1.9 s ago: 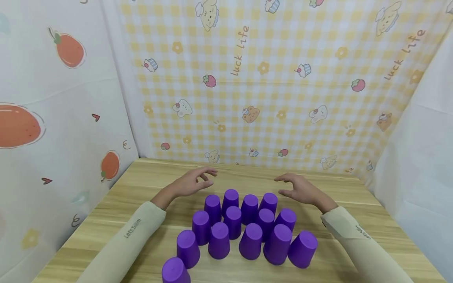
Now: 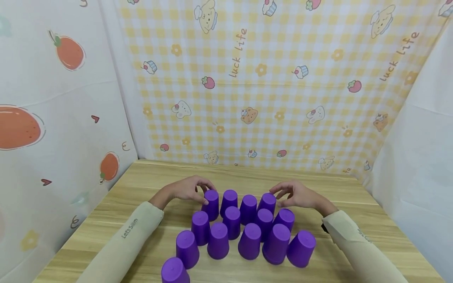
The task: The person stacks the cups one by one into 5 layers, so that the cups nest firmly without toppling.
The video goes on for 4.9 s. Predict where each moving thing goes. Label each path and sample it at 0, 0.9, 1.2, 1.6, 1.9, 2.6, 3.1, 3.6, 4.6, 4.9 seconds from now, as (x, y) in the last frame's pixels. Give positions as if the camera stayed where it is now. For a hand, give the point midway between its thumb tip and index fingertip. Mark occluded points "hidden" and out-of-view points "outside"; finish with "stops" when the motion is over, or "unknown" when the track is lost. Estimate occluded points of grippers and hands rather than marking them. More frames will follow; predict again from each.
purple plastic cup: (211, 204) (211, 180) (213, 177) (215, 174) (215, 174) (215, 171) (215, 171) (216, 171) (214, 167) (214, 167)
left hand: (210, 199) (210, 173) (212, 170) (213, 168) (214, 166) (214, 165) (214, 166) (211, 166) (218, 178) (225, 192)

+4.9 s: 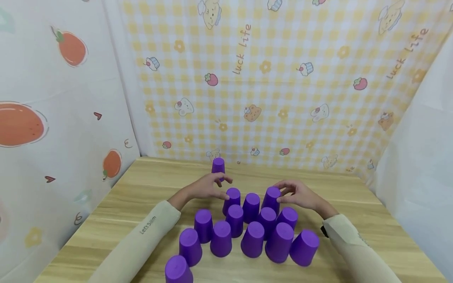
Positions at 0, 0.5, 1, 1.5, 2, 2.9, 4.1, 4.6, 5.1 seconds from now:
purple plastic cup: (232, 199) (233, 198) (232, 187) (230, 180) (231, 179) (232, 178) (231, 173) stops
purple plastic cup: (272, 199) (271, 198) (271, 198) (268, 196) (268, 196) (268, 196) (262, 187) (259, 180) (255, 175)
left hand: (228, 190) (230, 196) (229, 181) (228, 173) (229, 174) (229, 184) stops
right hand: (273, 196) (272, 196) (274, 195) (270, 192) (269, 192) (270, 192) (263, 181) (258, 173) (256, 168)

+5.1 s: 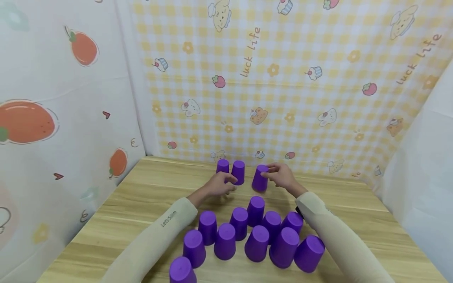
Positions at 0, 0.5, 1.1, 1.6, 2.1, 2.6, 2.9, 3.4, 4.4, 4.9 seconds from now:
purple plastic cup: (239, 222) (239, 222) (239, 222) (239, 222) (239, 222) (239, 222) (239, 222) (239, 222) (236, 215) (229, 201)
purple plastic cup: (256, 211) (256, 211) (256, 211) (256, 211) (256, 211) (256, 211) (256, 211) (256, 211) (256, 208) (262, 200)
left hand: (234, 186) (232, 185) (229, 186) (226, 187) (229, 189) (233, 194) (235, 200) (236, 211) (233, 207) (226, 194)
right hand: (262, 171) (258, 170) (256, 170) (258, 171) (262, 174) (263, 182) (261, 190) (259, 201) (257, 201) (264, 191)

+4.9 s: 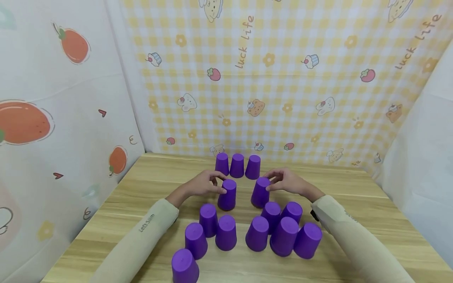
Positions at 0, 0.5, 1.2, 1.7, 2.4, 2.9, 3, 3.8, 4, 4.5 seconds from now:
purple plastic cup: (228, 195) (217, 184) (205, 172) (204, 168) stops
purple plastic cup: (261, 193) (269, 179) (269, 171) (269, 169) (268, 167) (268, 168) stops
left hand: (225, 188) (214, 177) (202, 165) (201, 161) (202, 159) (203, 160) (203, 160) (205, 166) (210, 170) (219, 199)
right hand: (263, 184) (271, 171) (272, 164) (272, 163) (270, 162) (270, 163) (271, 163) (280, 172) (281, 178) (287, 197)

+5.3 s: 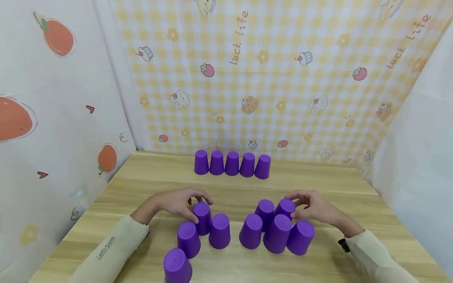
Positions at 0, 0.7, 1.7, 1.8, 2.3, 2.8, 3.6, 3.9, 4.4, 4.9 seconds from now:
purple plastic cup: (202, 218) (203, 211) (206, 178) (205, 176) (204, 162) (205, 150) (206, 145) stops
purple plastic cup: (285, 209) (282, 205) (262, 182) (261, 181) (251, 176) (244, 167) (234, 149) (231, 147) (227, 145) (226, 146)
left hand: (203, 214) (202, 208) (202, 173) (202, 171) (202, 157) (201, 144) (202, 138) (202, 136) (202, 138) (202, 141)
right hand: (286, 209) (282, 205) (263, 177) (262, 176) (250, 170) (243, 161) (233, 142) (229, 140) (226, 139) (224, 140)

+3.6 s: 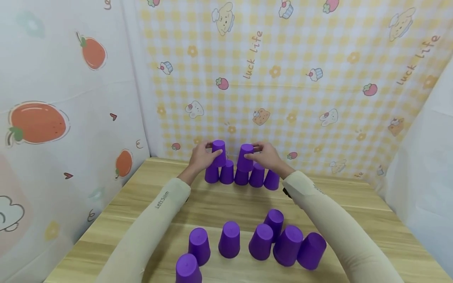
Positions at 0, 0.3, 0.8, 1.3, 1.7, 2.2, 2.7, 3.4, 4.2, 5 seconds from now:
purple plastic cup: (246, 157) (242, 155) (239, 154) stops
purple plastic cup: (229, 239) (229, 239) (229, 239) (229, 239) (229, 239) (229, 239) (229, 239) (229, 239) (229, 239) (235, 222)
left hand: (215, 146) (215, 144) (215, 146) (214, 148) (214, 151) (213, 154) (209, 161) (226, 186) (227, 231) (232, 218)
right hand: (245, 151) (240, 149) (238, 148) (236, 149) (236, 149) (236, 149) (244, 163) (257, 188) (270, 214) (274, 213)

